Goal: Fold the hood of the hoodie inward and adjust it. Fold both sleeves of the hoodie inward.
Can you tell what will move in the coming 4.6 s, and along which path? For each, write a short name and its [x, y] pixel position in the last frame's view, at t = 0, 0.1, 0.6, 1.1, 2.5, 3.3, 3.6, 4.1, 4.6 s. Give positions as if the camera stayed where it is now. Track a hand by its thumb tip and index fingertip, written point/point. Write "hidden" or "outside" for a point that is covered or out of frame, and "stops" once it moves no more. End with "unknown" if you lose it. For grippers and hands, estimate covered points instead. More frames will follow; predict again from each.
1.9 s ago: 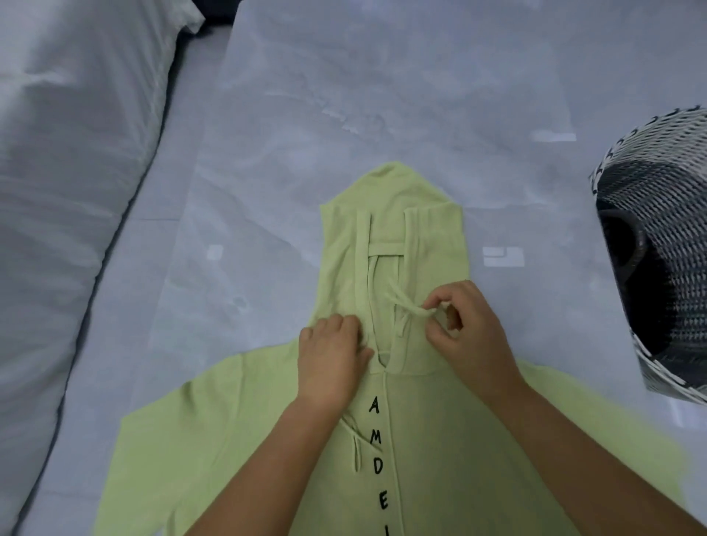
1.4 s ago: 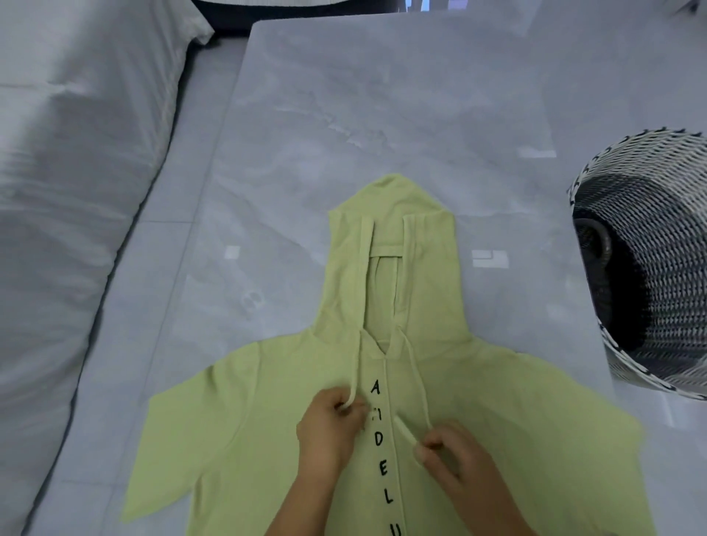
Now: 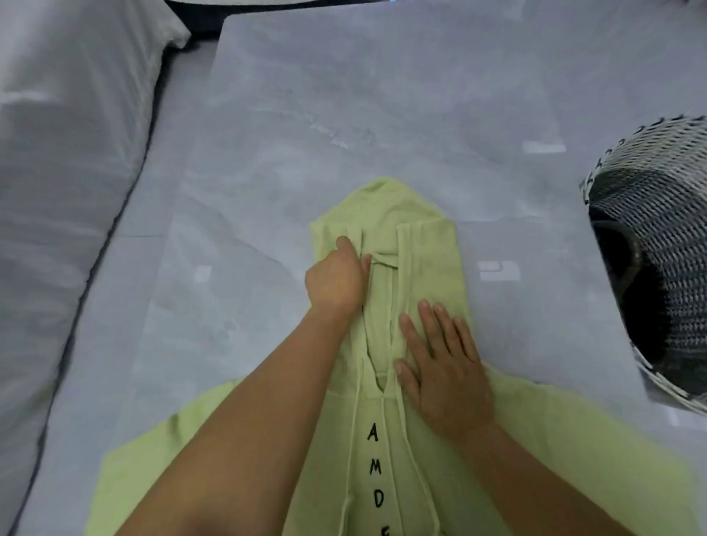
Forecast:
light green hoodie: [387, 459] [388, 458] [387, 457] [385, 457] [386, 458] [387, 454] [387, 457] [384, 512] outside
left hand: [365, 249]/[345, 252] [361, 256]/[347, 259] [392, 256]/[390, 257] [385, 296]/[371, 256] [354, 289]/[341, 250] [337, 229]/[301, 217] [366, 214]/[357, 212] [323, 252]/[303, 250] outside
right hand: [401, 354]/[408, 315] [400, 358]/[407, 317] [401, 273]/[408, 253] [391, 274]/[393, 235] [357, 312]/[368, 277] [445, 225]/[457, 204] [414, 219]/[426, 217] [447, 272]/[452, 256] outside

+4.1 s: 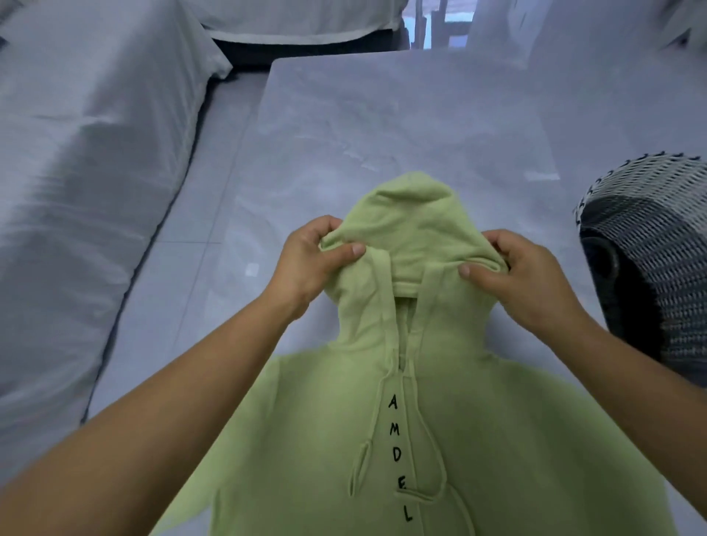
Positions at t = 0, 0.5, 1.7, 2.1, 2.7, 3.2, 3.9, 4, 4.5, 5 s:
light green hoodie: [407, 431] [412, 510] outside outside outside outside outside stops
left hand: [364, 247]/[352, 243] [372, 502]/[376, 481] outside outside [338, 503]/[314, 499] [325, 522]/[300, 515] outside outside outside outside
right hand: [456, 265]/[460, 252] [474, 501]/[457, 481] outside outside/[507, 535] outside outside outside outside outside outside

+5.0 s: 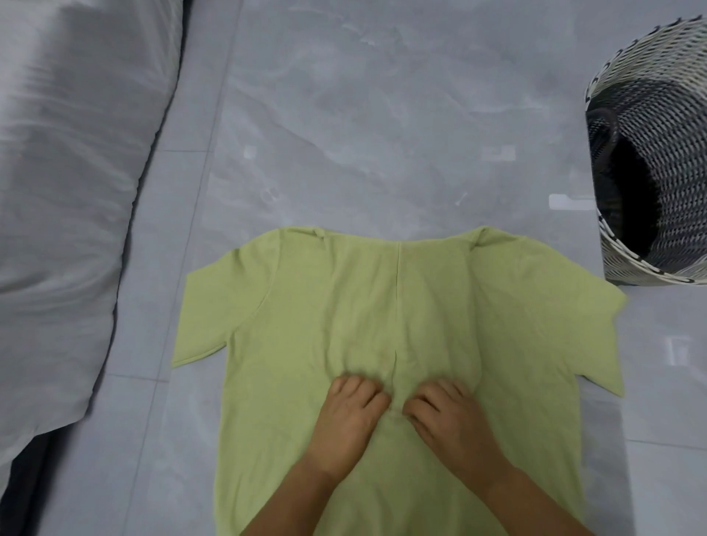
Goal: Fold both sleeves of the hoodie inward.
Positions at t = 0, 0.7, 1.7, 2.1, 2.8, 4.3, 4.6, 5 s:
light green hoodie: [400, 392] [404, 378] [404, 378] [404, 378] [407, 385] [403, 391] stops
left hand: [382, 407]/[386, 399] [367, 315]/[339, 290] [377, 298]/[355, 268] [393, 352]/[368, 323] [327, 352]/[319, 363] [379, 416]/[381, 414] [376, 418]/[387, 408] [372, 429]/[375, 413]
right hand: [408, 414]/[409, 414] [429, 338]/[446, 309] [421, 286]/[439, 257] [401, 347]/[413, 313] [376, 413]/[370, 384] [420, 422]/[422, 411] [430, 409]/[426, 402] [432, 426]/[434, 424]

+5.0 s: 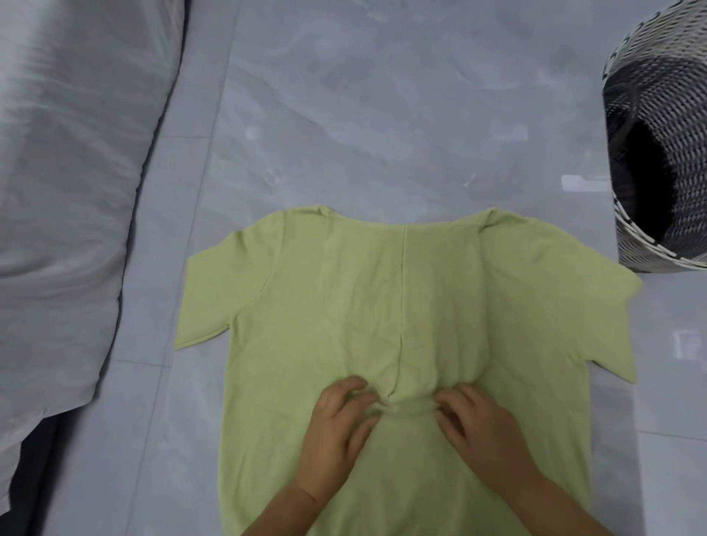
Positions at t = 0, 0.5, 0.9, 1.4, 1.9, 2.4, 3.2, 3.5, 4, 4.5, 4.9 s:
light green hoodie: [405, 378] [405, 377] [406, 379] [408, 380] [405, 380] [406, 366] [406, 366] [406, 366] [369, 345] [412, 375] [419, 381]
left hand: [376, 411]/[379, 395] [368, 389]/[352, 404] [374, 400]/[365, 400] [356, 384]/[356, 386] [345, 350]/[340, 344] [371, 348]/[343, 314] [142, 318]/[160, 329] [150, 320]/[184, 351] [73, 288]/[131, 272] [287, 461]/[302, 416] [301, 463]/[328, 429]
right hand: [437, 409]/[439, 408] [439, 400]/[439, 414] [437, 389]/[452, 399] [450, 388]/[459, 401] [456, 353]/[466, 354] [428, 353]/[445, 318] [356, 289]/[375, 264] [356, 289]/[375, 265] [354, 286]/[373, 261] [443, 286]/[387, 282] [398, 407]/[405, 395]

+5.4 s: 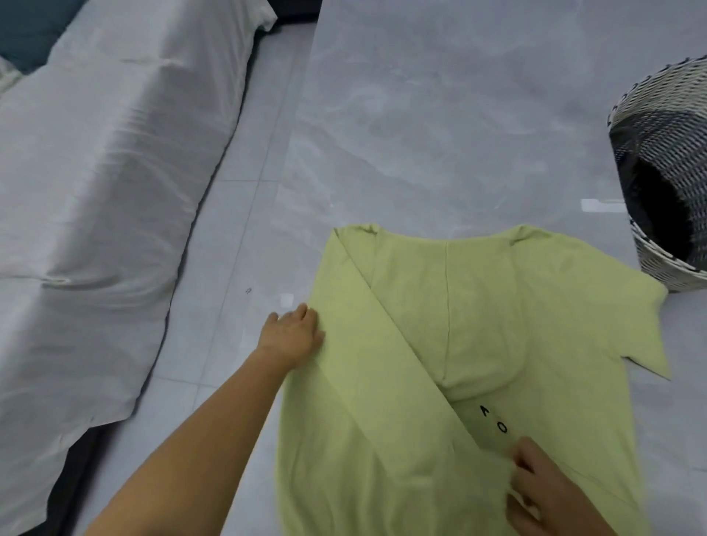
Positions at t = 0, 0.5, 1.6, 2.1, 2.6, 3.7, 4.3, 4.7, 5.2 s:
light green hoodie: [458, 387] [453, 393] [447, 393] [428, 385] [428, 385] [438, 390] stops
left hand: [317, 325]/[309, 313] [341, 259]/[343, 255] [360, 314]/[343, 280] [417, 363]/[402, 320] [500, 404]/[483, 354] [291, 378]/[338, 370] [351, 393]/[360, 384] [346, 465]/[355, 458] [346, 453]/[348, 463]
right hand: [491, 491]/[484, 477] [479, 528]/[482, 512] [458, 458]/[475, 420] [588, 447]/[603, 428] [705, 382]/[658, 404] [558, 438]/[527, 397] [580, 299]/[550, 269] [588, 257]/[577, 252] [612, 377]/[593, 352]

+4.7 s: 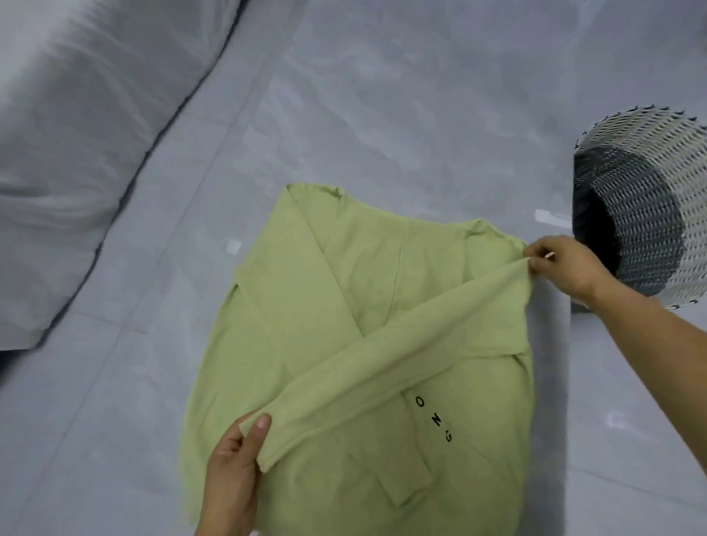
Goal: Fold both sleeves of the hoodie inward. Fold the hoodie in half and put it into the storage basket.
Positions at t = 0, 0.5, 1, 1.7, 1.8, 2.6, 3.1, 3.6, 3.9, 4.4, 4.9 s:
light green hoodie: [370, 365] [371, 365] [368, 369] [383, 368] [383, 371] [369, 341] [375, 337] [413, 362] [413, 360] stops
left hand: [264, 418]/[274, 412] [266, 407]/[265, 416] [278, 439]/[260, 464] [274, 448]/[259, 447] [273, 450]/[258, 447] [212, 435]/[186, 452] [209, 463]/[206, 451] [311, 492]/[305, 470] [330, 483]/[316, 452] [340, 408]/[325, 370] [341, 415]/[321, 368]
right hand: [532, 258]/[523, 252] [528, 370]/[516, 345] [474, 315]/[481, 280] [442, 381]/[460, 348] [441, 382]/[460, 351] [270, 224]/[253, 215] [306, 216]/[303, 216] [390, 255]/[367, 231] [382, 269]/[372, 244] [332, 237]/[335, 201] [330, 234]/[340, 203]

